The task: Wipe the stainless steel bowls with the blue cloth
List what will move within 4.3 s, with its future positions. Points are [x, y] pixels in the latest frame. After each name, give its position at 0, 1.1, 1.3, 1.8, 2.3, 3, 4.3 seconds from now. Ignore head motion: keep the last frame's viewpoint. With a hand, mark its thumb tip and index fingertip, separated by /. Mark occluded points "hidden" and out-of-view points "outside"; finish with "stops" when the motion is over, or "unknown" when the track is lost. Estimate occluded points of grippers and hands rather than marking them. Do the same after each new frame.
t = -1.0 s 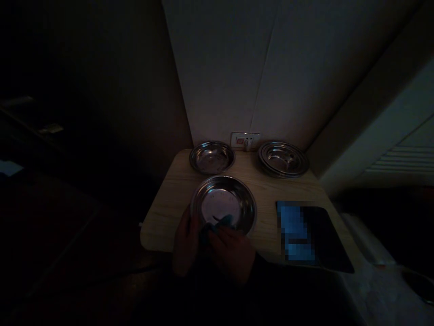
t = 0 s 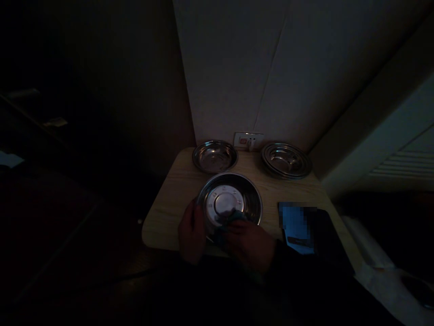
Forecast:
stainless steel bowl: [229, 206] [214, 203] [221, 203] [235, 218] [231, 214] [229, 209] [188, 189]
blue cloth: [229, 225] [209, 221] [230, 217] [242, 186] [250, 246] [220, 247] [243, 208]
left hand: [197, 207]/[199, 200] [183, 206]/[189, 204] [189, 201]/[195, 199] [208, 200]/[212, 200] [205, 197]/[210, 198] [200, 207]/[204, 208] [147, 201]/[147, 195]
right hand: [222, 248]/[218, 244] [204, 239]/[196, 230] [224, 248]/[216, 234] [237, 205]/[235, 204] [234, 225]/[231, 223] [207, 222]/[204, 217] [240, 198]/[236, 193]

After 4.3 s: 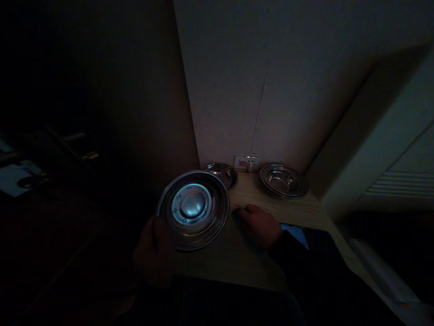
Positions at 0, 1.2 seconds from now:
stainless steel bowl: [193, 209] [227, 219]
blue cloth: [244, 228] [254, 259]
left hand: [158, 221]/[157, 215] [189, 213]/[198, 213]
right hand: [241, 218]/[237, 213] [262, 204]/[255, 209]

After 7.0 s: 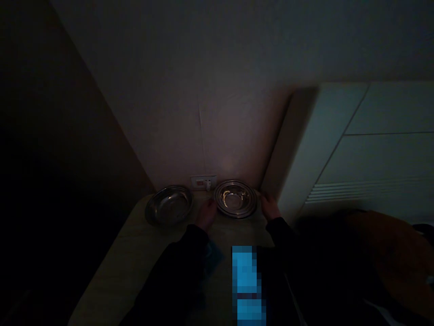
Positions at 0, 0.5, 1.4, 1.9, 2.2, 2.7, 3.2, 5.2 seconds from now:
blue cloth: [212, 257] [196, 267] [182, 292] [179, 287] [185, 291] [190, 255] [197, 260] [172, 260]
left hand: [216, 200]/[218, 200] [178, 257]/[173, 246] [173, 277]/[172, 282] [159, 259]/[170, 253] [162, 258]/[172, 259] [173, 271]/[173, 257] [168, 273]/[172, 260] [148, 219]/[152, 219]
right hand: [260, 195]/[259, 191] [220, 258]/[214, 238] [187, 319]/[174, 300] [192, 274]/[190, 259] [198, 263]/[196, 257] [201, 261]/[201, 239] [183, 282]/[186, 261] [192, 204]/[193, 201]

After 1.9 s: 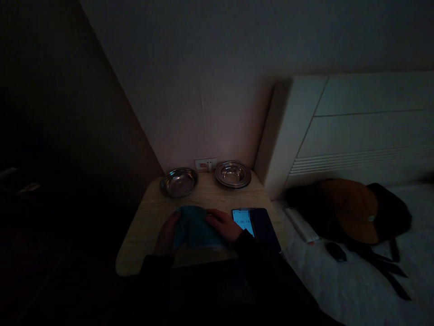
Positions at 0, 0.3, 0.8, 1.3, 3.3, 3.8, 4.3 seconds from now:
blue cloth: [197, 228] [201, 231] [201, 214] [206, 218] [189, 212] stops
left hand: [180, 211]/[187, 210] [182, 211]/[188, 215] [189, 224]/[188, 217] [185, 228]/[186, 221] [164, 192]/[166, 193] [167, 187]/[168, 188] [169, 191]/[170, 190]
right hand: [206, 218]/[202, 212] [208, 214]/[206, 213] [209, 218]/[208, 204] [197, 233]/[197, 220] [198, 181]/[199, 179] [175, 191]/[175, 193] [175, 189]/[175, 188]

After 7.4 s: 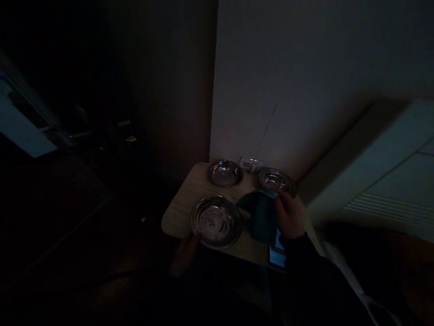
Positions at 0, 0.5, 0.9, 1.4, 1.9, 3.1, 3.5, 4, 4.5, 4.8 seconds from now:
blue cloth: [260, 214] [240, 222] [237, 221] [267, 219] [260, 224] [240, 218] [239, 217] stops
left hand: [202, 233]/[204, 231] [207, 244]/[204, 237] [222, 241]/[216, 224] [256, 206]/[254, 211] [246, 222]/[248, 218] [197, 212]/[201, 208] [197, 213]/[201, 209] stops
right hand: [275, 197]/[269, 190] [242, 250]/[232, 242] [250, 231]/[244, 225] [272, 198]/[268, 191] [268, 223]/[257, 211] [219, 232]/[214, 227] [218, 229]/[214, 227] [217, 230]/[210, 222] [217, 229]/[209, 224] [209, 235]/[205, 235]

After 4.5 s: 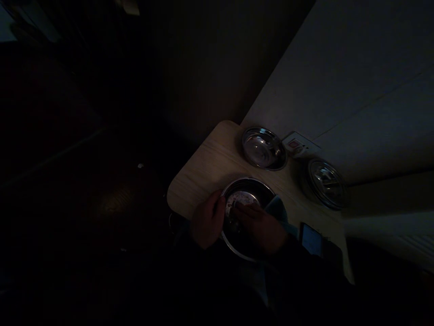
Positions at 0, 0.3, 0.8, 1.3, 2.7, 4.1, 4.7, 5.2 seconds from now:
right hand: [242, 222]/[231, 211] [232, 228]/[224, 223] [231, 228]/[225, 225] unknown

